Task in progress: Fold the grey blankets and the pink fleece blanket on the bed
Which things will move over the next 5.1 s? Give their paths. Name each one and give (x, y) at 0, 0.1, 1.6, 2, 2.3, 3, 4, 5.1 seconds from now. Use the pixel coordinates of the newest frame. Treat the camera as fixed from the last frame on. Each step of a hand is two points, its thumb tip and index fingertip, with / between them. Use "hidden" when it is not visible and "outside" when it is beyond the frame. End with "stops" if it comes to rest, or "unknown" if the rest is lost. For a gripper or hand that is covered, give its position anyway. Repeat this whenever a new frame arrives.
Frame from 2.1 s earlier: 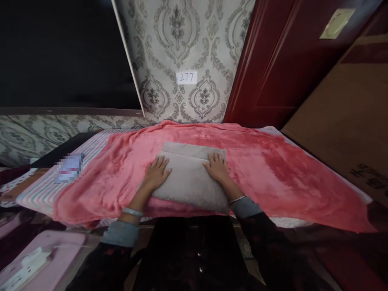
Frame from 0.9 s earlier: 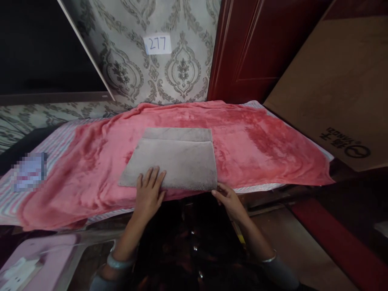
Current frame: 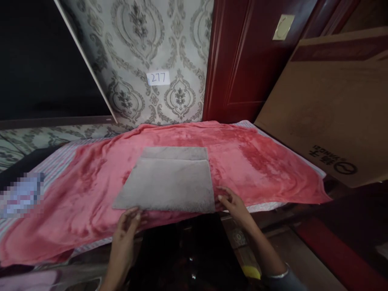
folded grey blanket: (170, 179) (170, 179) (172, 165) (174, 169) (172, 169) stops
left hand: (140, 214)/(138, 210) (139, 216)/(138, 212) (138, 147)/(138, 144) (152, 179)/(152, 170) (145, 176)/(142, 166) (152, 211)/(155, 196) (135, 211)/(139, 195) (133, 211)/(139, 196)
right hand: (217, 195)/(216, 189) (218, 184)/(217, 178) (215, 171)/(212, 169) (209, 172)/(207, 169) (208, 176)/(205, 170) (193, 202)/(185, 191) (214, 198)/(209, 185) (215, 196)/(210, 182)

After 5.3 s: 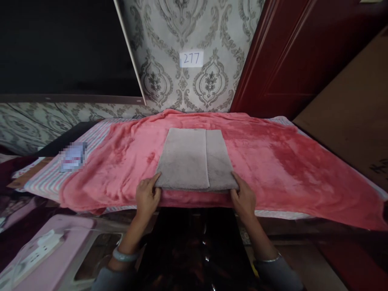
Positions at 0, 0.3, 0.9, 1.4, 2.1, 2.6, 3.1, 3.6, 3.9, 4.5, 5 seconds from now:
left hand: (155, 187)/(159, 174) (154, 188)/(160, 175) (164, 148)/(164, 156) (168, 137)/(166, 144) (167, 137)/(164, 144) (159, 164)/(156, 171) (159, 174)/(156, 179) (158, 174)/(155, 177) (166, 176)/(164, 165) (181, 189)/(188, 175) (177, 176)/(184, 170)
right hand: (234, 188)/(231, 172) (234, 193)/(226, 175) (227, 156)/(221, 158) (217, 142)/(218, 146) (220, 143)/(219, 146) (230, 165)/(227, 170) (228, 176)/(231, 179) (230, 174)/(230, 174) (210, 187)/(202, 173) (203, 176)/(198, 175) (189, 174)/(186, 161)

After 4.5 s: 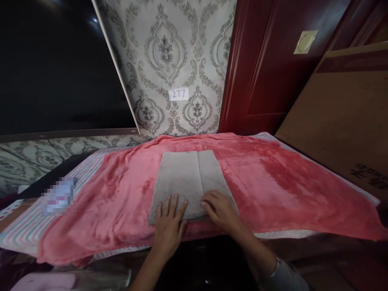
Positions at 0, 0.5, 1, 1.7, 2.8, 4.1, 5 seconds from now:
left hand: (182, 218)/(187, 201) (176, 205)/(183, 196) (182, 166)/(179, 158) (198, 163)/(198, 156) (208, 172)/(209, 163) (201, 221)/(200, 204) (188, 220)/(191, 210)
right hand: (202, 201)/(197, 201) (188, 200)/(184, 186) (182, 207)/(177, 191) (181, 207)/(177, 190) (186, 216)/(181, 198) (222, 215)/(212, 206) (211, 216)/(200, 207)

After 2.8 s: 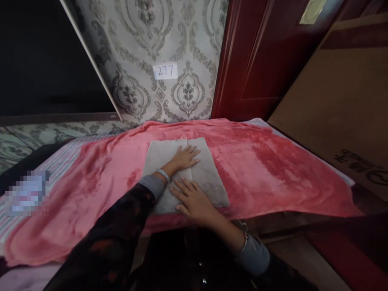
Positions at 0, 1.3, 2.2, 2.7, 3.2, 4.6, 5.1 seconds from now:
folded grey blanket: (181, 174) (181, 174) (181, 174) (181, 174) (181, 174) (190, 164) (172, 131)
left hand: (198, 162)/(200, 153) (190, 213)/(189, 196) (176, 214)/(180, 204) (161, 213)/(166, 205) (176, 219)/(181, 206) (162, 154)/(162, 158) (146, 41)/(149, 63)
right hand: (175, 209)/(170, 191) (212, 206)/(202, 198) (200, 208)/(189, 200) (198, 205)/(188, 200) (202, 210)/(190, 200) (207, 189)/(204, 179) (204, 186)/(199, 177)

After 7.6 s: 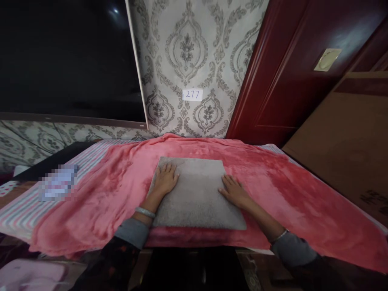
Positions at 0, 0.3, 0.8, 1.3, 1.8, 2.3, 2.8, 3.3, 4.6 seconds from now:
left hand: (178, 174)/(175, 165) (177, 174)/(173, 165) (177, 174)/(173, 166) (168, 172)/(169, 166) (171, 202)/(168, 186) (170, 200)/(167, 185) (170, 198)/(166, 184) (177, 202)/(177, 188) (155, 180)/(153, 180)
right hand: (217, 187)/(220, 176) (185, 168)/(186, 158) (185, 171)/(188, 163) (204, 170)/(206, 163) (165, 175)/(165, 166) (172, 169)/(176, 160) (222, 190)/(223, 179) (190, 209)/(187, 193) (228, 186)/(225, 181)

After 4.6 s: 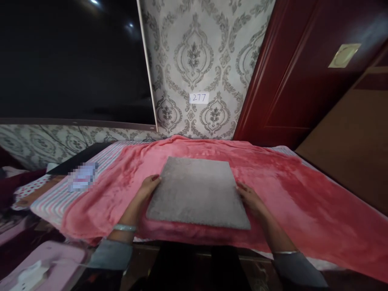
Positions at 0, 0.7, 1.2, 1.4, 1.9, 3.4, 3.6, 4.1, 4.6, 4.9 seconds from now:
left hand: (163, 178)/(161, 178) (171, 174)/(165, 177) unknown
right hand: (234, 187)/(231, 182) (232, 178)/(230, 179) (197, 178)/(196, 167) (172, 185)/(170, 175) (222, 187)/(225, 177) (200, 189)/(200, 174) (182, 176)/(180, 166) (197, 169)/(197, 162) (204, 184)/(202, 173) (227, 183)/(229, 174)

